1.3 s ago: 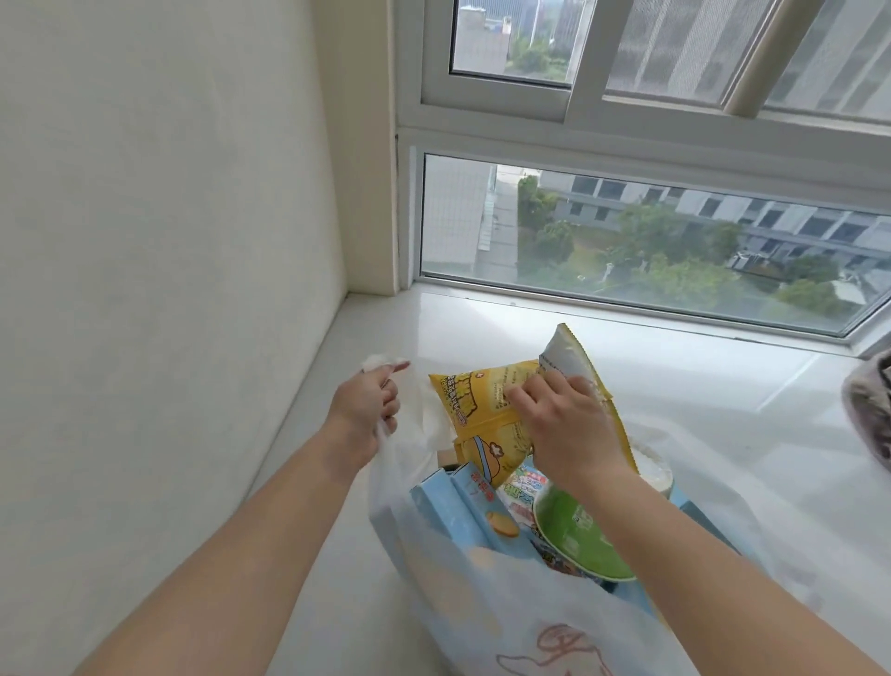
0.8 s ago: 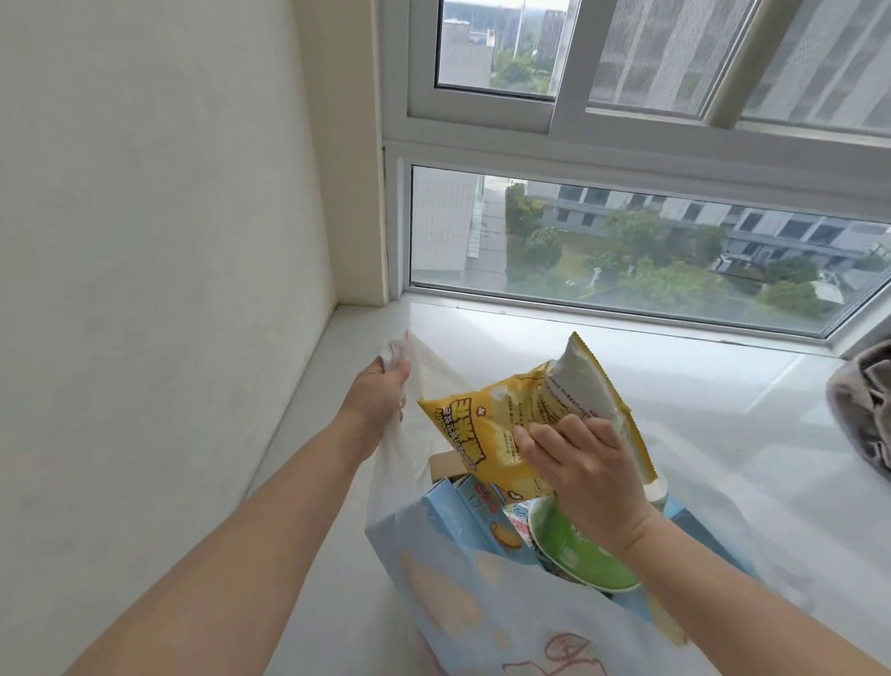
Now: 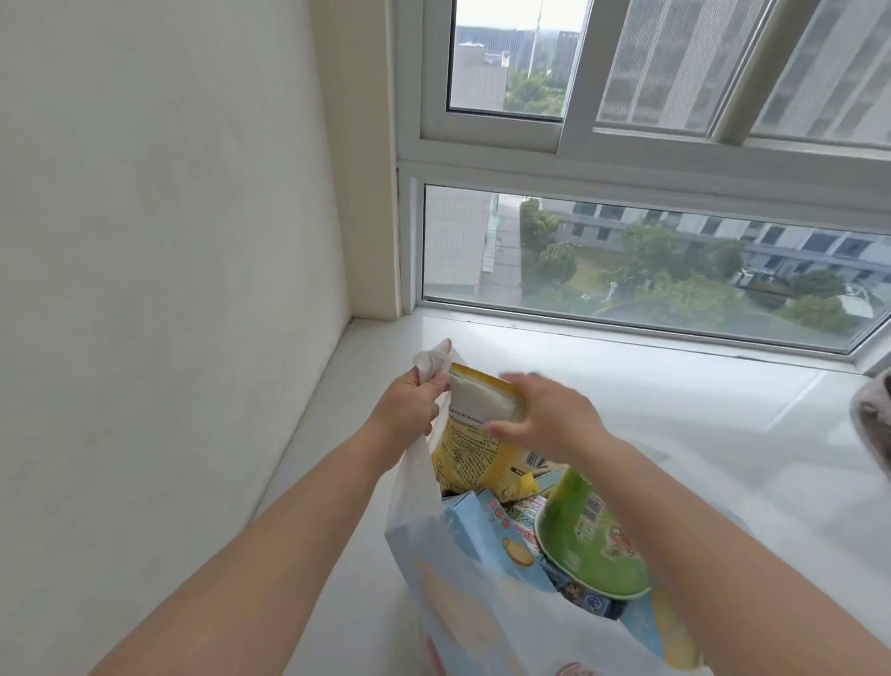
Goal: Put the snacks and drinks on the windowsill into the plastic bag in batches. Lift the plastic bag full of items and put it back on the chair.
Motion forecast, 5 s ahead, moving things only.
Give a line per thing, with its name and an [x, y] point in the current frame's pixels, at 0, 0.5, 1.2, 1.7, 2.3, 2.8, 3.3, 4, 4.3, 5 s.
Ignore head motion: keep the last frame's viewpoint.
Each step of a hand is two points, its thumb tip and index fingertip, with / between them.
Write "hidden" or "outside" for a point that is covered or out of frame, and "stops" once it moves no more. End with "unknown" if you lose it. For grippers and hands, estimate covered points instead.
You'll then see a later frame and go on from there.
yellow snack packet: [482, 435] [502, 451] [487, 438] [487, 438] [503, 449] [522, 464] outside hidden hidden hidden
white plastic shopping bag: [536, 578] [586, 610] [588, 617] [598, 626] [583, 632] outside hidden hidden hidden hidden
left hand: [447, 369]/[454, 337] [505, 366]/[516, 372] [626, 477]/[578, 460] [584, 441]/[576, 444] [490, 368]/[487, 392] [609, 258]/[641, 332] unknown
right hand: [483, 416]/[499, 368] [511, 435]/[520, 399] [760, 536]/[775, 589] [763, 540]/[769, 556] [693, 404]/[691, 435] [864, 363]/[815, 387] unknown

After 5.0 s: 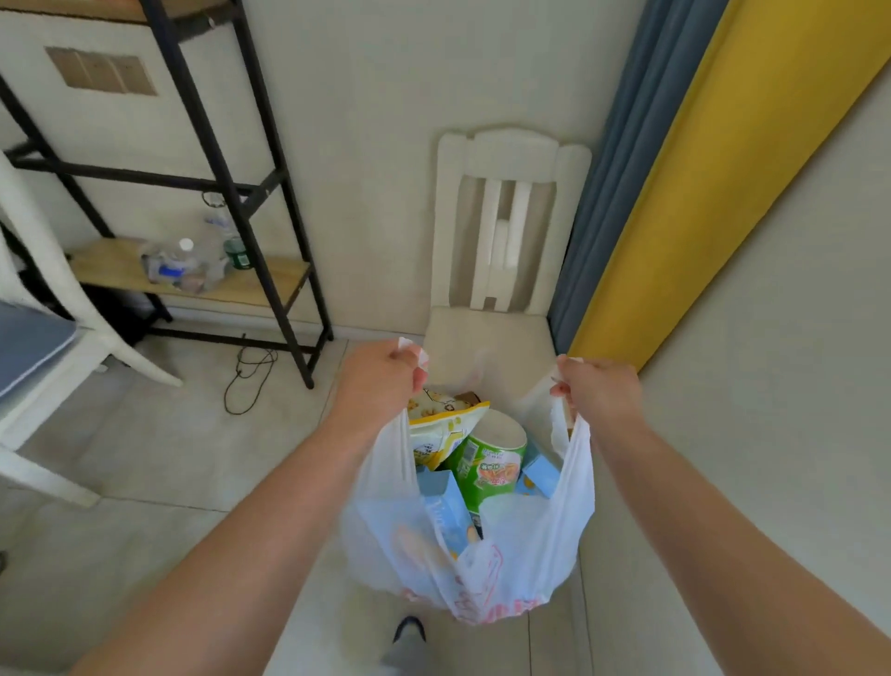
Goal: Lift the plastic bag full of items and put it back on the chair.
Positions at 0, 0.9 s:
yellow snack packet: [440, 431] [482, 263]
white plastic shopping bag: [471, 509] [517, 259]
left hand: [411, 346]/[421, 373] [475, 196]/[478, 212]
right hand: [567, 360]/[559, 378] [556, 210]/[551, 217]

